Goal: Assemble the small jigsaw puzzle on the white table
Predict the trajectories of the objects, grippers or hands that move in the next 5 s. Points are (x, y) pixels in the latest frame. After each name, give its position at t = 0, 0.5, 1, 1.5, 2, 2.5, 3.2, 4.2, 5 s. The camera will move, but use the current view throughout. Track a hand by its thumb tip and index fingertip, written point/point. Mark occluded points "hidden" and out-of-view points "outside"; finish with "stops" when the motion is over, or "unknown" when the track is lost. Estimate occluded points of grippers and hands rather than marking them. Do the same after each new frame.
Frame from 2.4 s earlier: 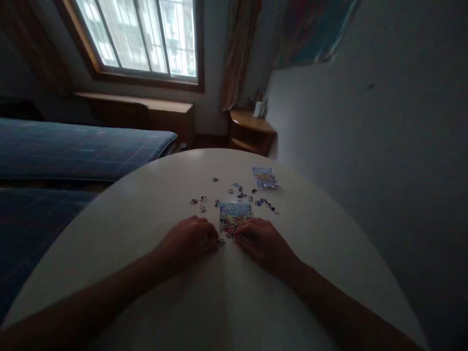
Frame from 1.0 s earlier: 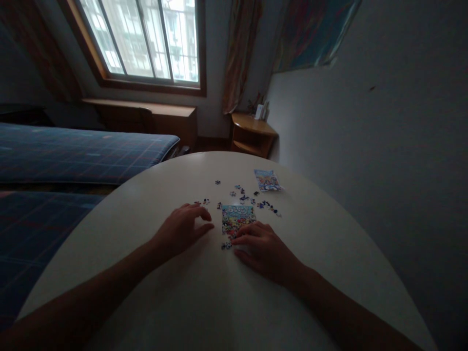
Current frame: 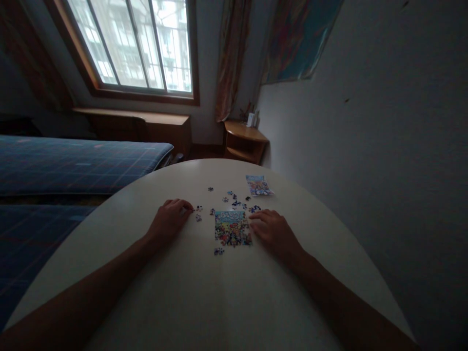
loose jigsaw piece: (225, 199) (225, 199) (225, 198) (227, 200) (220, 230) (226, 236) (226, 235) (218, 242) hidden
left hand: (190, 210)/(191, 211) (200, 210)/(202, 208) (224, 200)/(222, 198) (224, 202)/(227, 197) (218, 229)/(215, 232) (224, 238)/(225, 237) (221, 234)/(225, 234) (213, 238)/(216, 241) (213, 236)/(217, 226)
right hand: (254, 224)/(249, 221) (261, 215)/(258, 209) (259, 215)/(256, 209) (260, 216)/(257, 210) (240, 230)/(236, 227) (232, 244)/(230, 239) (232, 241)/(233, 239) (231, 256)/(224, 250) (229, 257)/(225, 252)

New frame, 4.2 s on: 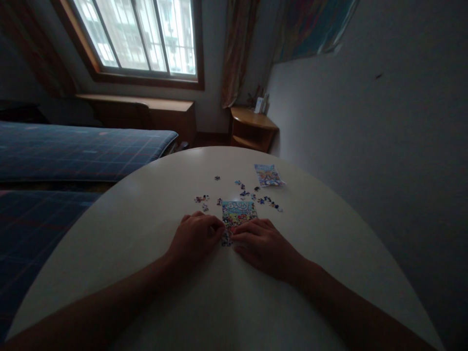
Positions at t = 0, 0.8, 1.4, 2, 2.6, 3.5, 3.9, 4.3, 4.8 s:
loose jigsaw piece: (261, 201) (261, 201) (261, 201) (261, 201) (261, 201) (261, 201) (262, 204) (264, 213) hidden
left hand: (219, 228)/(222, 231) (220, 226)/(224, 216) (221, 227)/(224, 212) (223, 227)/(227, 213) (222, 233)/(227, 216) stops
right hand: (238, 247)/(232, 240) (237, 247)/(232, 243) (233, 246)/(230, 241) (233, 241)/(232, 237) (236, 241)/(233, 241) (281, 207)/(277, 205) (262, 210)/(260, 204) (267, 215)/(265, 211) (267, 211)/(259, 200)

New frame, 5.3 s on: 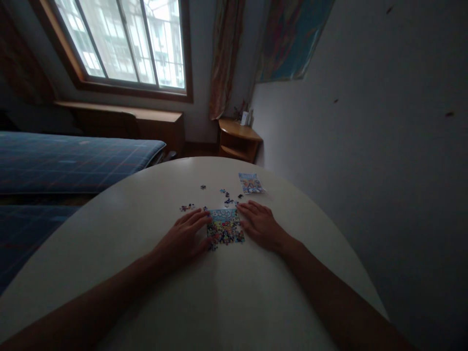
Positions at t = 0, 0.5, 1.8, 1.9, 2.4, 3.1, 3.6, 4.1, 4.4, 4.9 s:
loose jigsaw piece: (238, 205) (247, 211) (248, 222) (241, 231) (226, 243) (227, 245) (225, 245) hidden hidden hidden
left hand: (209, 238)/(213, 220) (210, 241)/(213, 223) (211, 242)/(214, 223) (211, 242)/(215, 223) (211, 243)/(215, 223) (211, 243)/(215, 224) (211, 242)/(215, 223) (211, 242)/(215, 223) (210, 241)/(215, 223) (200, 226)/(205, 212)
right hand: (242, 221)/(237, 207) (248, 216)/(244, 208) (249, 224)/(246, 225) (241, 230)/(240, 233) (229, 247)/(228, 246) (230, 249)/(229, 253) (229, 253)/(227, 251) (229, 250)/(228, 251) stops

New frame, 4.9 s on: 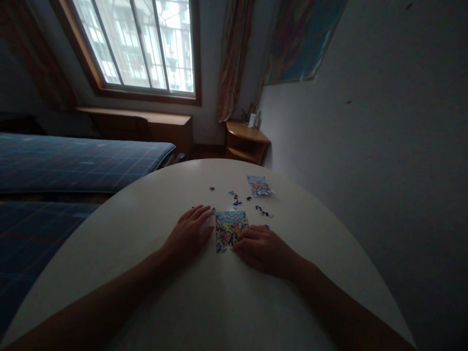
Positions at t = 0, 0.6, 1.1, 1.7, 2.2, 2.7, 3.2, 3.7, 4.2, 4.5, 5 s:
loose jigsaw piece: (212, 188) (212, 188) (213, 191) (214, 190) (238, 227) (240, 227) (248, 224) (248, 227) (246, 229) (245, 229) hidden
left hand: (209, 227)/(214, 213) (212, 191)/(206, 186) (213, 191)/(211, 187) (215, 190)/(214, 186) (231, 222)/(232, 223) (230, 229)/(234, 228) (237, 249)/(243, 240) (236, 249)/(244, 239) (236, 249)/(243, 241) (236, 248)/(242, 241) (221, 226)/(225, 217)
right hand: (239, 251)/(236, 251) (253, 228)/(249, 229) (252, 229)/(248, 230) (251, 229)/(249, 230) (246, 231)/(242, 227) (246, 231)/(239, 226) (252, 228)/(247, 223) (251, 233)/(245, 227) (256, 237)/(246, 233) (254, 238)/(244, 234) (262, 222)/(262, 209)

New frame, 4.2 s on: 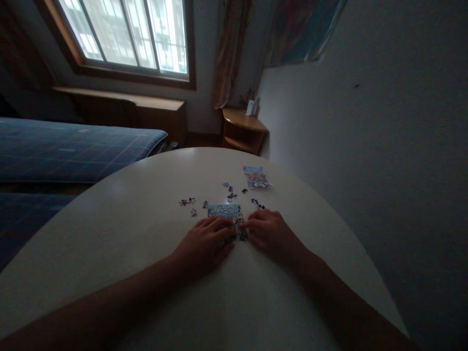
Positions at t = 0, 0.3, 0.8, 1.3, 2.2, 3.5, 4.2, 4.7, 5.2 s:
loose jigsaw piece: (194, 213) (194, 213) (194, 213) (194, 213) (190, 214) (211, 217) (242, 238) stops
left hand: (229, 244)/(237, 235) (229, 243)/(237, 235) (213, 220)/(218, 211) (197, 208)/(195, 199) (189, 215)/(190, 213) (211, 219)/(211, 220) (226, 255)/(239, 243) (226, 262)/(241, 244) (226, 264)/(241, 244)
right hand: (251, 231)/(240, 227) (248, 232)/(238, 228) (258, 215)/(258, 201) (260, 210)/(261, 200) (261, 210)/(261, 201) (253, 212)/(251, 203) (247, 239)/(244, 239) (248, 242)/(245, 237) (250, 243)/(247, 241)

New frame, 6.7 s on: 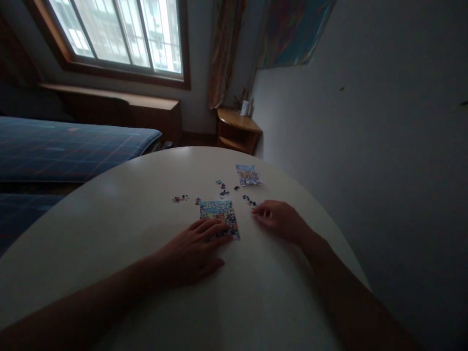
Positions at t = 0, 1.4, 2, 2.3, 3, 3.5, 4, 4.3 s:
loose jigsaw piece: (176, 200) (176, 200) (176, 200) (179, 205) (186, 217) (221, 233) (231, 235) (232, 238)
bunch of dark jigsaw pieces: (223, 190) (223, 190) (221, 188) (227, 190) (242, 203) (246, 202) stops
left hand: (220, 261)/(234, 240) (221, 251)/(231, 233) (225, 251)/(233, 232) (186, 203)/(189, 196) (184, 219)/(185, 215) (218, 233)/(217, 231) (216, 241)/(227, 232) (217, 241)/(227, 235)
right hand: (255, 216)/(252, 216) (258, 202)/(254, 200) (220, 185)/(223, 184) (231, 185)/(230, 187) (247, 208)/(240, 203) (224, 235)/(221, 234) (239, 235)/(231, 236) (239, 238)/(233, 237)

